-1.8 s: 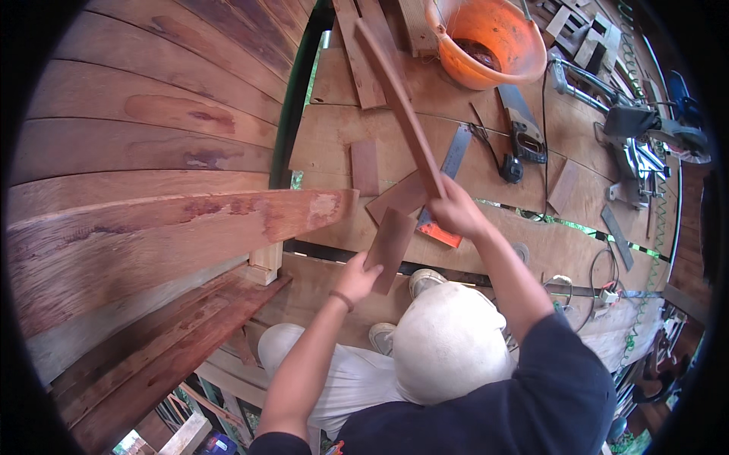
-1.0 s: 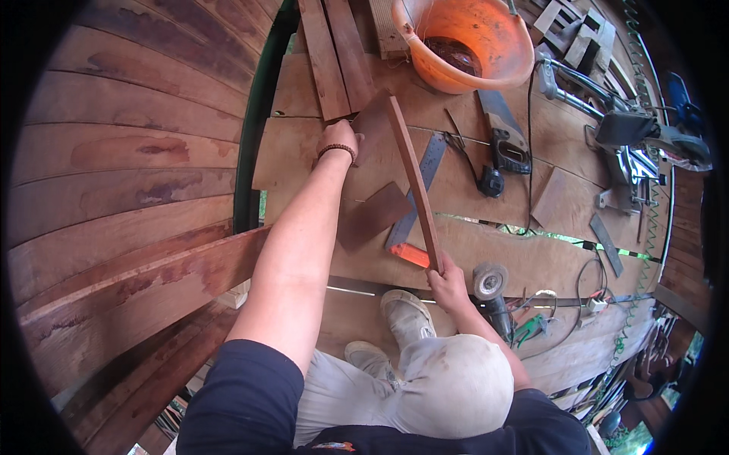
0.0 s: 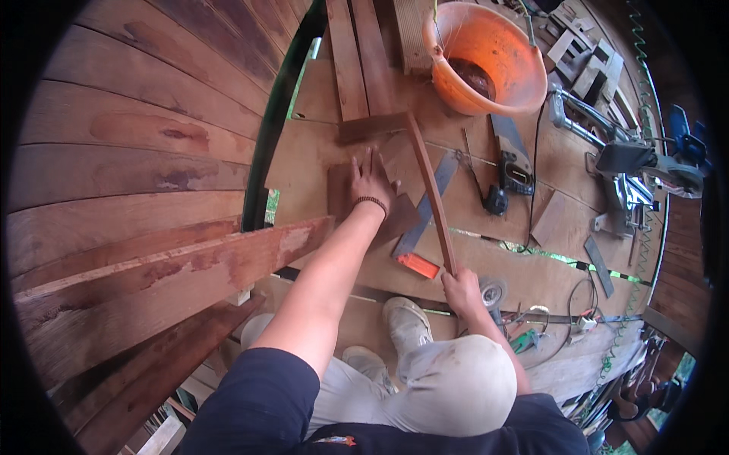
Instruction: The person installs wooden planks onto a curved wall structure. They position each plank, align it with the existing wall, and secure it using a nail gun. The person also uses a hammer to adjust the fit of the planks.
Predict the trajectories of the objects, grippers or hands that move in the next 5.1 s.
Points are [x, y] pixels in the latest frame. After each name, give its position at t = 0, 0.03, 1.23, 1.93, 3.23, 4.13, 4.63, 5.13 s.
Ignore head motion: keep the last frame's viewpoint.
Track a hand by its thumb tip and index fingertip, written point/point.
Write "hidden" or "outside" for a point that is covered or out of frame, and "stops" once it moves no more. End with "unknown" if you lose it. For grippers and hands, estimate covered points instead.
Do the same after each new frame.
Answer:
long reddish wooden plank: [433, 193] [437, 193] [460, 179] stops
short thin wooden facing board: hidden hidden [386, 222] [110, 422] hidden hidden hidden hidden
left hand: [392, 177]/[378, 150] [392, 176]/[379, 149] [399, 239]/[393, 224] [127, 442]/[120, 419] unknown
right hand: [448, 275]/[449, 271] [448, 276]/[450, 270] [417, 244]/[415, 236] [100, 413]/[100, 397] unknown

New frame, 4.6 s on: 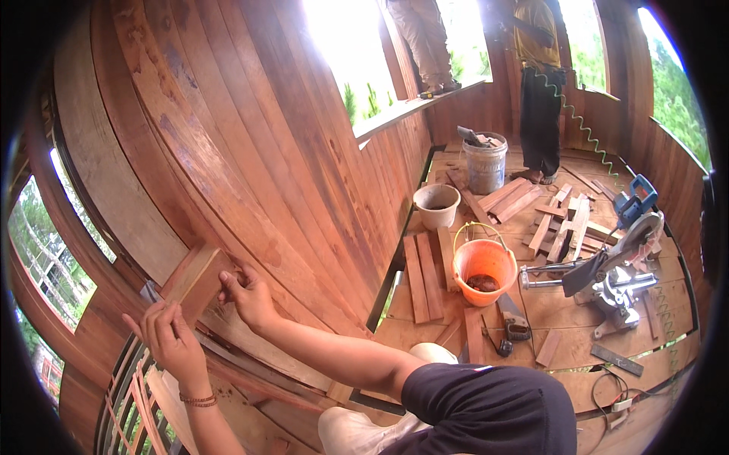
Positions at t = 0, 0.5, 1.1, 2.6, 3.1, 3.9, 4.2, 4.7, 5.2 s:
short thin wooden facing board: [200, 291] [226, 322] [362, 391] [379, 392] hidden hidden hidden hidden [373, 407]
left hand: [172, 306]/[173, 305] [146, 306]/[119, 302] [146, 316]/[127, 311] [156, 313]/[134, 302] [164, 315]/[129, 297] [161, 315]/[132, 298] [165, 316]/[132, 298] [168, 315]/[137, 297] [161, 321]/[130, 301]
right hand: [223, 272]/[226, 254] [265, 315]/[264, 308] [370, 379]/[373, 375] [378, 400]/[378, 385] [366, 405]/[365, 400] [374, 420]/[372, 407] [374, 418]/[370, 405] [379, 416]/[373, 401] [373, 418]/[370, 401]

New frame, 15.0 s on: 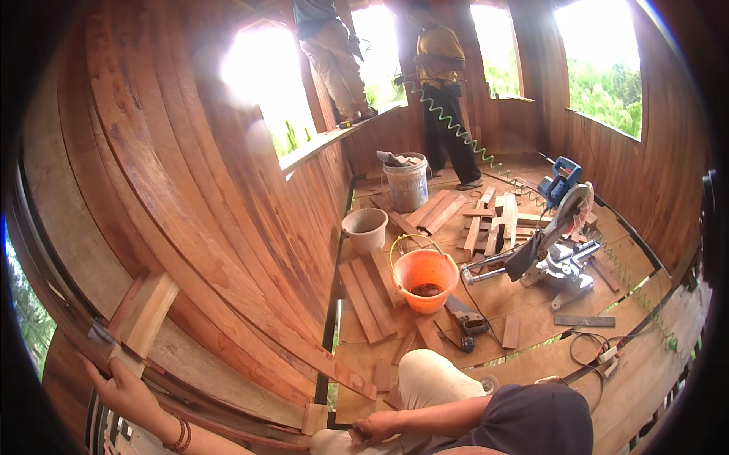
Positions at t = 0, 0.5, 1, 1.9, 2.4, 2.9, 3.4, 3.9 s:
short thin wooden facing board: [358, 435] [360, 437] [359, 438] [395, 395] [438, 259] outside [303, 450] outside
right hand: [363, 443]/[360, 432] [361, 445]/[363, 434] [361, 446]/[362, 435] [394, 407]/[390, 383] [429, 270]/[431, 249] outside/[393, 431] [443, 186]/[446, 183] [530, 326]/[535, 326]

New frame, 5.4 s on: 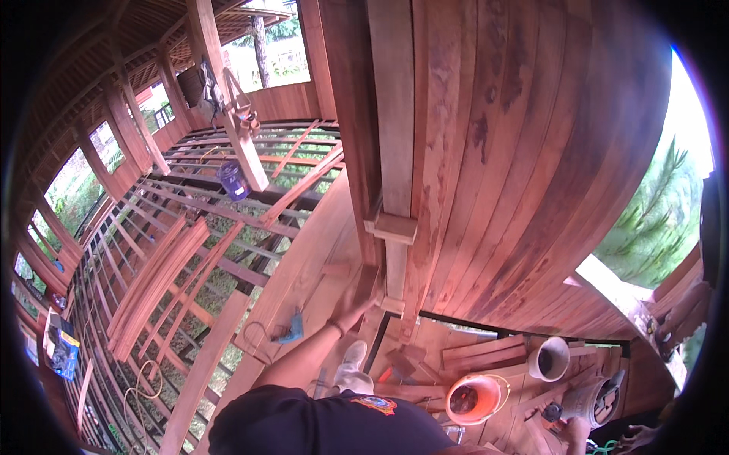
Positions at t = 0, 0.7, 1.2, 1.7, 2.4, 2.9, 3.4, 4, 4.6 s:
short thin wooden facing board: [374, 284] outside outside outside outside outside outside hidden hidden
orange pneumatic nail gun: [551, 419] [526, 271] [503, 216] [485, 72] outside outside outside [445, 300] [438, 377]
left hand: [369, 300]/[361, 292] outside outside outside outside outside [341, 28]/[333, 3] [354, 303]/[355, 305] [395, 371]/[393, 371]
right hand: [560, 426]/[568, 426] [526, 307]/[532, 307] [512, 267]/[521, 266] [480, 112]/[488, 116] outside outside [420, 4]/outside [452, 356]/[453, 353] [409, 404]/[407, 407]

